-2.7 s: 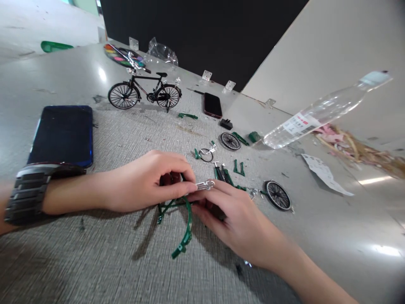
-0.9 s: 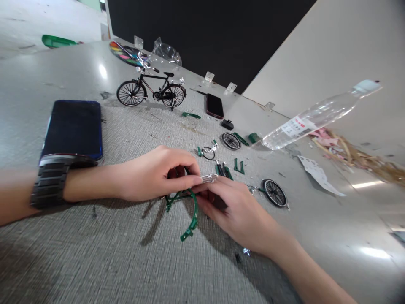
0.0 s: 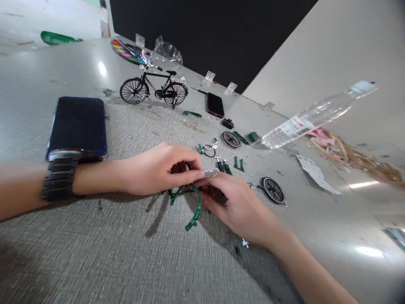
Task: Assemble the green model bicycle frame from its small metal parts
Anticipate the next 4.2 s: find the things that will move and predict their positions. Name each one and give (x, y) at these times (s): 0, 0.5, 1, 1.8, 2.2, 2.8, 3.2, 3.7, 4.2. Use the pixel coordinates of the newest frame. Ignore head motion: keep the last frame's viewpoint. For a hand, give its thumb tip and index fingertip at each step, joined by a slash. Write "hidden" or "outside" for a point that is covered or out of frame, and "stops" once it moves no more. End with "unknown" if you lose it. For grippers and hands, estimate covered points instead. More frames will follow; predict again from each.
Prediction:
green model bicycle frame: (189, 188) (188, 190) (188, 191) (187, 192) (187, 192) (187, 191) (188, 188) (187, 195) (186, 179)
small silver rear rack: (210, 173) (210, 175) (210, 177) (209, 177) (209, 177) (206, 176) (206, 168) (208, 182) (202, 177)
left hand: (202, 175)/(196, 181) (203, 176)/(194, 182) (202, 176)/(195, 183) (201, 177)/(195, 184) (201, 176)/(194, 184) (202, 177)/(195, 184) (206, 171)/(199, 175) (200, 180)/(199, 180) (196, 201)/(206, 169)
right hand: (197, 191)/(191, 190) (197, 192)/(192, 192) (200, 194)/(193, 192) (200, 196)/(194, 194) (199, 196)/(193, 193) (198, 196)/(191, 193) (212, 184)/(202, 180) (214, 186)/(210, 174) (218, 183)/(211, 182)

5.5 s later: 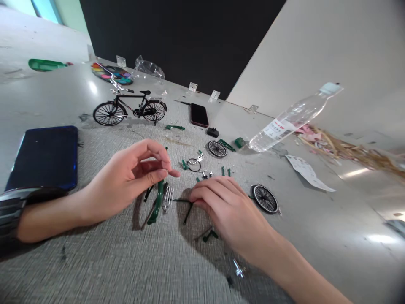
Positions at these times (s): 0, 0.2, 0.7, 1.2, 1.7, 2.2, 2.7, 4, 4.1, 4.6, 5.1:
green model bicycle frame: (159, 193) (159, 188) (159, 187) (165, 190) (164, 188) (171, 189) (172, 197) (159, 185) (159, 186) (159, 189) (158, 196)
small silver rear rack: (168, 198) (168, 198) (168, 198) (173, 197) (182, 187) (186, 185) (186, 185) (184, 187) (183, 188) (180, 191) (176, 197)
left hand: (171, 169)/(167, 166) (171, 166)/(173, 165) (168, 167)/(173, 174) (175, 172)/(178, 176) (174, 172)/(181, 175) (178, 200)/(186, 177) (177, 189)/(180, 180) (176, 166)/(178, 172) (175, 168)/(176, 173) (175, 170)/(171, 175) (175, 179)/(176, 180)
right hand: (198, 199)/(193, 202) (191, 204)/(185, 200) (172, 232)/(170, 201) (182, 202)/(175, 202) (195, 190)/(188, 186) (199, 189)/(194, 192) (198, 193)/(194, 197) (194, 192)/(193, 193) (193, 193)/(192, 194) (191, 195)/(191, 197) (186, 199)/(186, 201)

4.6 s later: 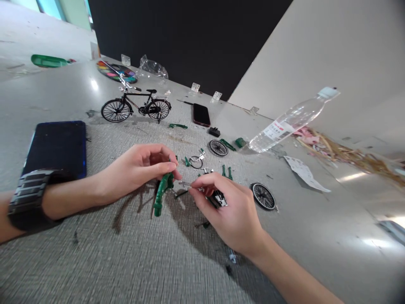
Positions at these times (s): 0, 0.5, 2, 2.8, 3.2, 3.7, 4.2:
green model bicycle frame: (165, 182) (164, 189) (168, 198) (174, 201) (174, 197) (175, 198) (175, 185)
small silver rear rack: (185, 185) (180, 190) (178, 192) (181, 196) (182, 189) (183, 190) (187, 184)
left hand: (180, 165)/(176, 170) (181, 173)/(181, 175) (181, 180)/(182, 184) (182, 191)/(188, 183) (182, 189)/(182, 184) (183, 191)/(185, 185) (180, 172)/(189, 172)
right hand: (195, 189)/(194, 191) (190, 193)/(189, 195) (185, 194)/(184, 195) (192, 201)/(185, 202) (192, 202)/(186, 197) (189, 203)/(186, 197) (194, 195)/(192, 190)

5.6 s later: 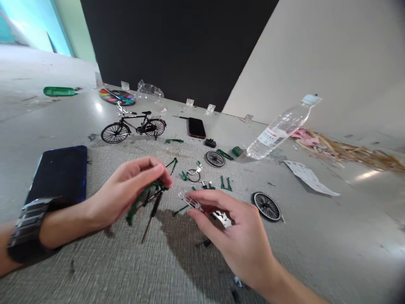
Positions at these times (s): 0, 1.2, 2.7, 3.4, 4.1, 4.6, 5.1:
green model bicycle frame: (152, 189) (150, 183) (175, 200) stops
small silver rear rack: (192, 202) (190, 205) (187, 201) (185, 201) (184, 197) (183, 203) (185, 204)
left hand: (167, 168)/(168, 179) (152, 150)/(165, 167) (177, 199)/(183, 184) (179, 201)/(182, 189) (179, 205)/(184, 191) (180, 205)/(185, 192) (180, 202)/(183, 190)
right hand: (192, 210)/(187, 198) (190, 210)/(184, 201) (190, 210)/(185, 199) (191, 208)/(183, 201) (196, 202)/(185, 198) (191, 207)/(177, 204) (188, 212)/(178, 201)

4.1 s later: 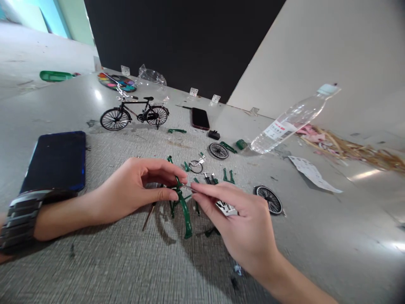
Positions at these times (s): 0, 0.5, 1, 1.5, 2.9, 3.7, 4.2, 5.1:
green model bicycle frame: (179, 193) (180, 192) (180, 192) (178, 194) (180, 198) (177, 200) (177, 201) (172, 189)
small silver rear rack: (187, 187) (187, 193) (188, 194) (185, 196) (186, 198) (185, 199) (178, 205) (168, 217)
left hand: (182, 195)/(187, 181) (183, 195)/(188, 183) (183, 192)/(186, 180) (180, 196)/(184, 183) (181, 196)/(185, 186) (180, 195)/(188, 187) (180, 196)/(190, 188) (178, 179)/(179, 174)
right hand: (199, 193)/(188, 188) (194, 198)/(180, 194) (192, 203)/(181, 191) (192, 205)/(183, 195) (190, 207)/(184, 196) (188, 209)/(182, 201) (187, 212)/(183, 205) (186, 202)/(181, 200)

